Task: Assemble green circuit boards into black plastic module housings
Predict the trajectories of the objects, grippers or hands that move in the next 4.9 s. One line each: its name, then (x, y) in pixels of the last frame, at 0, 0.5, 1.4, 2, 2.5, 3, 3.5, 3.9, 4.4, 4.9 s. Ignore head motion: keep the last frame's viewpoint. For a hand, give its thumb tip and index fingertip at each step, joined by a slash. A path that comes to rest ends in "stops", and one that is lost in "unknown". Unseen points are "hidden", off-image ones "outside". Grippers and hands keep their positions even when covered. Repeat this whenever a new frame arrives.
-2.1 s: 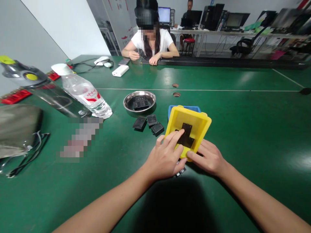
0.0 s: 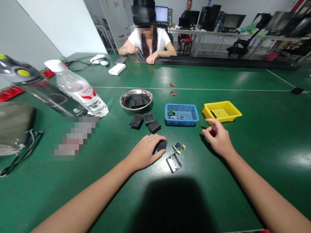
flat black cover plate: (162, 146) (161, 149) (161, 144) (162, 142) (162, 142) (162, 142) (162, 139) (162, 140) (159, 142) (159, 142)
green circuit board: (179, 148) (178, 142) (180, 141) (180, 142) (180, 142) (180, 142) (180, 141) (180, 141) (181, 140) (178, 140)
left hand: (164, 150)/(166, 142) (165, 158)/(165, 144) (155, 146)/(163, 144) (161, 147)/(160, 140) (160, 147)/(158, 141) (161, 146)/(158, 141) (159, 147)/(157, 146) (161, 146)/(165, 137) (161, 146)/(162, 139) (160, 144)/(159, 144)
right hand: (203, 131)/(204, 121) (180, 143)/(183, 146) (185, 145)/(184, 143) (185, 145)/(183, 143) (185, 145)/(184, 143) (185, 145)/(184, 143) (185, 145)/(184, 143) (185, 144)/(184, 143) (186, 141)/(186, 142) (183, 142)/(184, 145)

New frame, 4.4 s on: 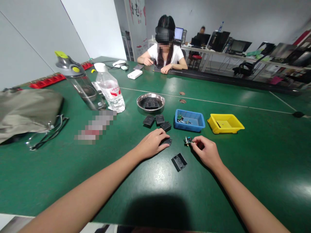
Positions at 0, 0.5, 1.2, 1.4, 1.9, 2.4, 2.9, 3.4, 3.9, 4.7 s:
black SPD module housing: (179, 162) (179, 162) (179, 162) (179, 162) (178, 155) (176, 152) (176, 152) (178, 152) (176, 150) (176, 154)
left hand: (169, 145)/(170, 139) (168, 143)/(167, 143) (163, 140)/(171, 137) (161, 139)/(169, 138) (174, 168)/(177, 151) (174, 157)/(177, 148) (174, 160)/(176, 149) (173, 157)/(175, 148) (174, 155)/(176, 145) (176, 163)/(183, 144)
right hand: (191, 143)/(192, 144) (189, 144)/(190, 147) (186, 141)/(188, 144) (185, 152)/(184, 148) (179, 162)/(175, 148) (180, 158)/(178, 149) (180, 159)/(179, 149) (182, 158)/(182, 143) (179, 159)/(179, 150) (172, 166)/(179, 160)

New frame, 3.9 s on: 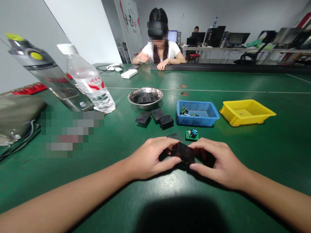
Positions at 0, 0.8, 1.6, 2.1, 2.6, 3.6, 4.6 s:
flat black cover plate: (173, 137) (173, 137) (173, 137) (173, 137) (172, 140) (187, 160) (192, 151)
black SPD module housing: (184, 154) (184, 160) (179, 155) (183, 158) (186, 154) (180, 160) (176, 150)
left hand: (180, 161)/(182, 147) (185, 174)/(192, 144) (171, 162)/(185, 147) (181, 165)/(184, 152) (173, 147)/(171, 137) (188, 176)/(184, 150) (174, 155)/(176, 145)
right hand: (190, 167)/(188, 154) (180, 180)/(190, 168) (189, 163)/(194, 155) (190, 165)/(185, 153) (193, 161)/(188, 151) (196, 162)/(193, 161) (201, 152)/(203, 155)

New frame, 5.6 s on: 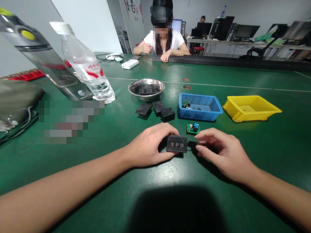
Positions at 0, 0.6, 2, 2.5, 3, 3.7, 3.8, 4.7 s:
flat black cover plate: (192, 144) (198, 151) stops
green circuit board: (193, 129) (193, 129) (201, 130) (203, 135) (201, 138) (202, 133) (202, 133) (206, 134)
right hand: (198, 148)/(195, 141) (197, 145)/(194, 139) (204, 137)/(203, 127) (200, 140)/(199, 130) (196, 146)/(192, 132) (204, 138)/(199, 130) (205, 138)/(201, 131) (206, 141)/(206, 130)

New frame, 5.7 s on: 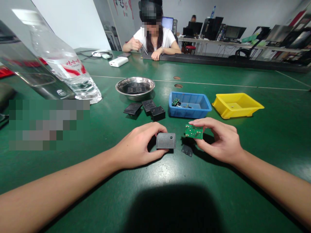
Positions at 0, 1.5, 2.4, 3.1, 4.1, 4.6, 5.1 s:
green circuit board: (194, 132) (195, 129) (193, 131) (187, 133) (187, 133) (187, 133) (188, 130)
right hand: (196, 138)/(192, 127) (197, 135)/(192, 128) (192, 135)/(188, 127) (188, 138)/(185, 126) (188, 138)/(187, 133) (188, 138)/(187, 133) (189, 136)/(187, 129)

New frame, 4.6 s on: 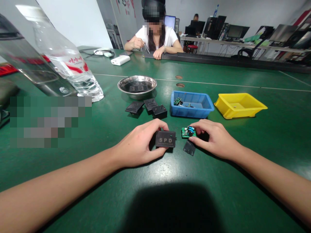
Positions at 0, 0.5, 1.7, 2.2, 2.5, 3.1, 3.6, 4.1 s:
right hand: (190, 137)/(189, 132) (191, 135)/(189, 128) (190, 136)/(189, 132) (189, 142)/(188, 135) (189, 145)/(186, 136) (189, 141)/(187, 135) stops

